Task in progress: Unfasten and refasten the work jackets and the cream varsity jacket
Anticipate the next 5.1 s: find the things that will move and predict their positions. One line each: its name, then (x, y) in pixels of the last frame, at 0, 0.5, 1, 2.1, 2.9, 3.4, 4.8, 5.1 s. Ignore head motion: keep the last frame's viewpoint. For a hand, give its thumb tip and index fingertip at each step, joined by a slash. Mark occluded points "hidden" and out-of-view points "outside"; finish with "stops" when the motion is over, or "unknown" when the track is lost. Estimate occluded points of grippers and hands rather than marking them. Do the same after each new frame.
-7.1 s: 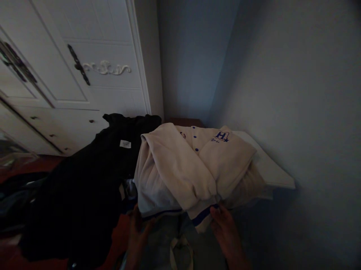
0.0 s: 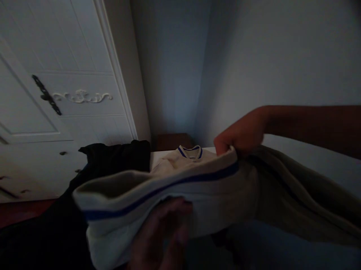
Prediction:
cream varsity jacket: (203, 199) (198, 182) (199, 179) (203, 181) (201, 176) (203, 177) (200, 179) (200, 179)
left hand: (180, 222)/(177, 204) (163, 158)/(163, 158) (138, 185)/(127, 184) (165, 160)/(159, 165) (157, 168)/(150, 166) (149, 197)/(139, 198) (140, 198)/(133, 200) (133, 193)/(133, 197)
right hand: (232, 161)/(218, 164) (200, 149)/(193, 151) (211, 145)/(212, 138) (230, 154)/(233, 152) (248, 163)/(246, 165) (253, 181)/(256, 176) (263, 182)/(264, 180) (268, 181)/(270, 181)

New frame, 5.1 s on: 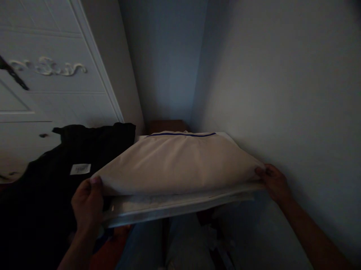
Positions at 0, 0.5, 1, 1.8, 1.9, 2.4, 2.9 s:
cream varsity jacket: (180, 165) (185, 166) (181, 168) (183, 168) (181, 168) (189, 169) (188, 168)
left hand: (99, 178)/(102, 182) (107, 175)/(103, 164) (175, 145)/(170, 138) (167, 141)/(168, 138) (169, 141)/(170, 138) (178, 143)/(179, 137) (171, 184)/(164, 170)
right hand: (255, 168)/(258, 168) (266, 170)/(267, 166) (189, 141)/(187, 135) (200, 140)/(203, 137) (203, 141)/(206, 139) (213, 147)/(221, 148) (221, 151)/(223, 147)

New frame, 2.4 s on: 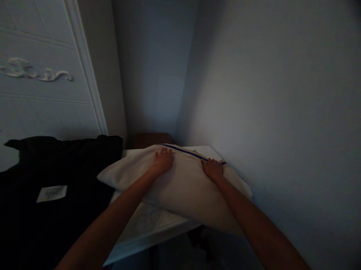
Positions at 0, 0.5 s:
left hand: (170, 158)/(170, 152) (167, 202)/(158, 187)
right hand: (202, 160)/(208, 161) (209, 164)/(210, 160)

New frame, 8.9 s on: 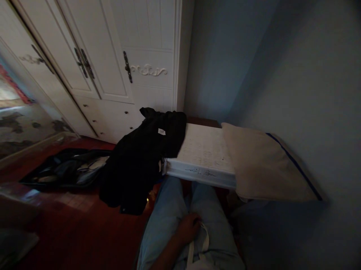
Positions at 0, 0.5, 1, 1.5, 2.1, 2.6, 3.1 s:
left hand: (199, 223)/(202, 222) (199, 223)/(202, 222) (200, 223)/(203, 221) (201, 219)/(204, 218) (200, 214)/(202, 215) (200, 215)/(202, 214) (197, 209)/(200, 210)

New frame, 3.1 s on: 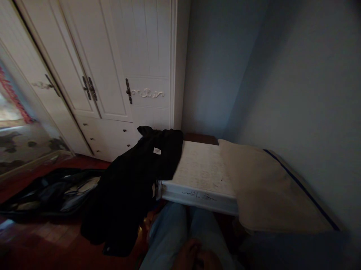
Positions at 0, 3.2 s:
black work jacket: (131, 187) (181, 167)
left hand: (197, 245)/(201, 246) (217, 187)/(216, 191)

